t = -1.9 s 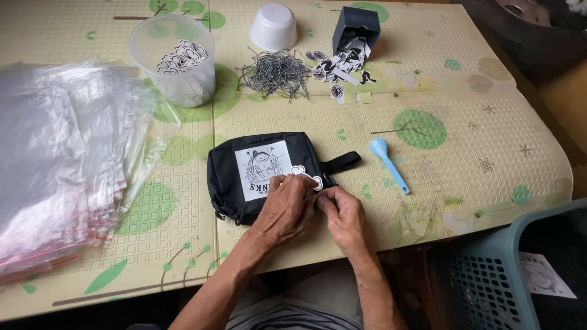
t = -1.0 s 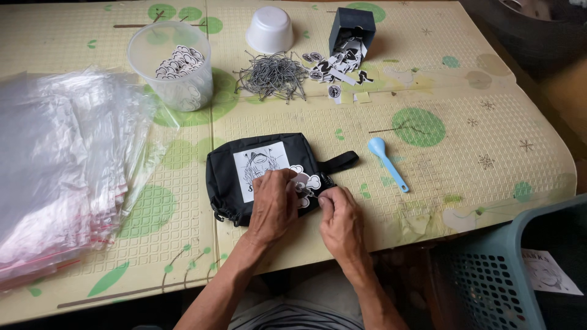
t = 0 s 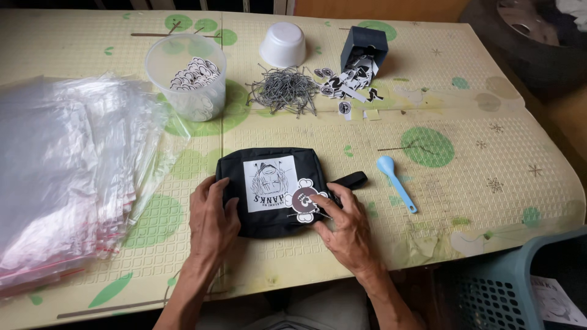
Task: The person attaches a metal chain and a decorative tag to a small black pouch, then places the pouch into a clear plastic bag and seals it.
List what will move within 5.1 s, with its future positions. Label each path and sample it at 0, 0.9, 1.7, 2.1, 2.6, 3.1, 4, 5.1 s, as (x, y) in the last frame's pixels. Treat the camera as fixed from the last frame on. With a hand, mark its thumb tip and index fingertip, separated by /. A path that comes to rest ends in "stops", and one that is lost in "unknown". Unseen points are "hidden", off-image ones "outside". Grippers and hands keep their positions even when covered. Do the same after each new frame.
small black pouch with white picture label: (271, 191) (271, 188) (259, 185) (259, 185) (259, 185) (259, 185) (279, 195) (326, 198)
CHIPIND logo sticker: (354, 93) (352, 93) (273, 175) (259, 174) (266, 180) (267, 186) (325, 196) (325, 196)
clear zip bag with red seal line: hidden hidden hidden hidden hidden hidden (21, 192) (207, 207)
left hand: (233, 202)/(225, 180) (231, 189)/(225, 174) (260, 185)/(259, 178) (249, 192)/(247, 187) (242, 188)/(251, 182) (240, 177)/(244, 167) (37, 229)/(36, 222) (253, 193)/(257, 157)
right hand: (313, 225)/(313, 194) (364, 100)/(361, 95) (293, 168)/(285, 170) (280, 180)/(286, 171) (280, 176)/(278, 172) (285, 175)/(286, 172) (329, 178)/(333, 160) (373, 191)/(377, 173)

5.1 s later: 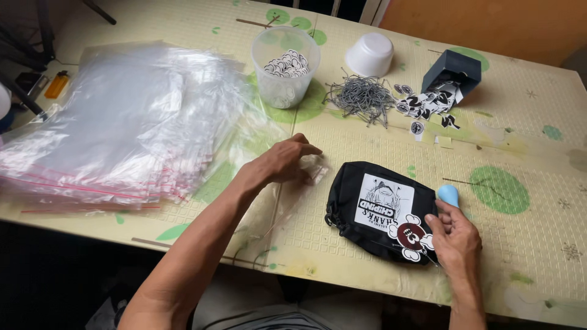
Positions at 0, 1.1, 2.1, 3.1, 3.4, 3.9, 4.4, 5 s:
small black pouch with white picture label: (383, 210) (383, 211) (353, 204) (314, 188) (296, 178) (291, 173) (282, 160) (334, 189)
skull and crossbones tag: (411, 237) (411, 237) (384, 225) (337, 211) (317, 204) (325, 202) (292, 181) hidden
CHIPIND logo sticker: (376, 209) (376, 209) (348, 202) (311, 187) (283, 172) (285, 175) (279, 158) (331, 193)
clear zip bag with red seal line: (266, 188) (262, 179) (264, 164) (262, 161) (257, 161) (270, 162) (267, 156) (320, 184)
left hand: (311, 186)/(322, 154) (307, 204)/(279, 193) (293, 190)/(300, 181) (294, 198)/(300, 190) (300, 199)/(308, 190) (314, 207)/(331, 186) (313, 207)/(328, 187) (387, 238)/(381, 204)
right hand: (430, 217)/(437, 201) (429, 217)/(438, 202) (403, 198)/(410, 182) (363, 185)/(371, 172) (343, 183)/(350, 176) (338, 185)/(343, 179) (339, 168)/(332, 162) (394, 209)/(391, 205)

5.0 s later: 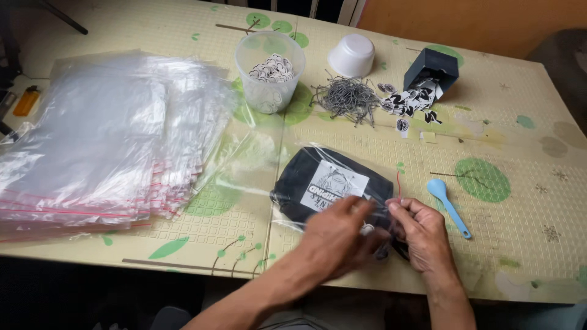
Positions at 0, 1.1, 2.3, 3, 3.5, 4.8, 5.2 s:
small black pouch with white picture label: (332, 191) (286, 176) (278, 181) (278, 184) (278, 184) (295, 190) (292, 189)
skull and crossbones tag: hidden (304, 197) (302, 200) (298, 209) (302, 207) (310, 215) (310, 216)
CHIPIND logo sticker: (326, 194) (279, 172) (270, 179) (271, 182) (271, 184) (287, 190) (287, 189)
clear zip bag with red seal line: (316, 186) (300, 183) (297, 190) (294, 187) (292, 188) (306, 191) (304, 190)
left hand: (387, 236)/(379, 203) (246, 174)/(221, 161) (234, 192)/(217, 175) (235, 195)/(223, 178) (236, 198)/(219, 179) (307, 204)/(298, 156) (306, 202)/(298, 156)
right hand: (390, 207)/(386, 203) (369, 196)/(367, 203) (372, 197)/(366, 201) (314, 191)/(312, 182) (330, 191)/(333, 189) (296, 199)/(314, 164) (297, 199)/(314, 164)

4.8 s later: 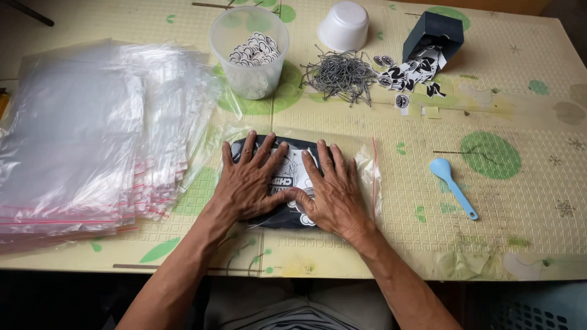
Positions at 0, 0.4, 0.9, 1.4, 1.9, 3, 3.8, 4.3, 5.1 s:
skull and crossbones tag: (304, 207) (304, 208) (311, 202) (306, 202) (306, 202) (307, 202) (310, 200) (311, 199) (317, 202)
CHIPIND logo sticker: (279, 182) (279, 181) hidden hidden hidden hidden hidden hidden (265, 180)
left hand: (298, 196)/(286, 146) (297, 195)/(287, 145) (356, 155)/(351, 135) (362, 142)/(365, 139) (365, 136)/(364, 129) (377, 132)/(374, 135) (382, 130)/(380, 132) (376, 137)/(371, 122) (376, 139)/(371, 125)
right hand: (287, 192)/(304, 153) (288, 192)/(305, 153) (389, 168)/(399, 159) (377, 139)/(379, 136) (374, 137)/(371, 139) (370, 137)/(369, 140) (372, 145)/(371, 148) (372, 150)/(371, 154) (373, 153)/(372, 156)

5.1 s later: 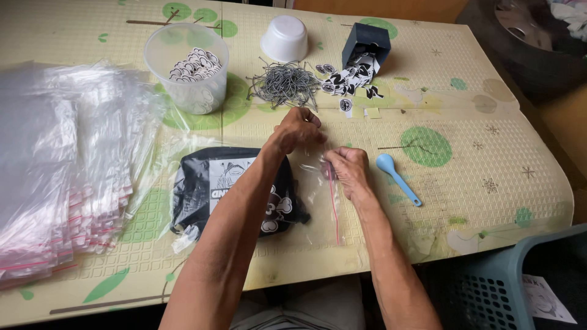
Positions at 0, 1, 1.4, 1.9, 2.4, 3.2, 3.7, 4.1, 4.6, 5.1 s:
left hand: (324, 141)/(318, 129) (322, 134)/(320, 130) (324, 138)/(320, 132) (320, 130)/(320, 130) (316, 130)/(320, 134) (325, 132)/(320, 132) (325, 141)/(328, 126) (329, 138)/(328, 127) (322, 133)/(322, 124) (329, 138)/(327, 129)
right hand: (322, 155)/(322, 158) (321, 183)/(323, 188) (326, 200)/(326, 207) (331, 226)/(330, 233) (338, 241)/(333, 250) (346, 239)/(335, 246) (324, 153)/(325, 155) (323, 147)/(321, 150) (316, 142)/(315, 148) (326, 160)/(325, 166)

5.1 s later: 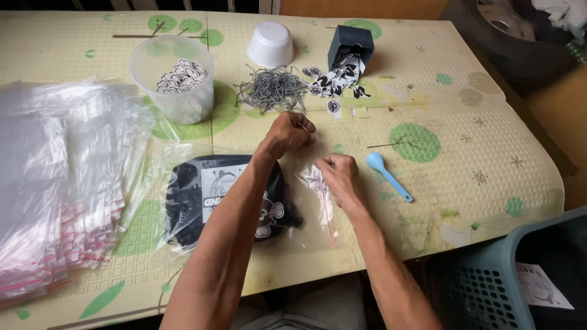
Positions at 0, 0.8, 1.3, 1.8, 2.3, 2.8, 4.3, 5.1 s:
small black pouch with white picture label: (229, 200) (228, 201) (228, 202) (229, 200) (228, 199) (235, 201) (230, 206) outside
skull and crossbones tag: (267, 215) (269, 216) (262, 214) (269, 219) (266, 228) (249, 219) (258, 224) outside
CHIPIND logo sticker: (216, 202) (217, 201) (210, 203) (221, 201) (221, 201) hidden (219, 209) outside
clear zip bag with red seal line: (248, 198) (246, 199) (246, 199) (247, 198) (247, 197) (249, 198) (241, 202) outside
left hand: (319, 141)/(317, 132) (316, 139)/(316, 135) (312, 132)/(316, 135) (326, 155)/(310, 136) (307, 180)/(297, 154) (234, 195)/(225, 168) (175, 222)/(163, 227) outside
right hand: (318, 162)/(318, 168) (333, 237)/(332, 253) (335, 177)/(332, 182) (317, 171)/(316, 178) (322, 182)/(330, 163) (230, 198)/(245, 169) (284, 212)/(291, 212) (170, 323)/(180, 304)

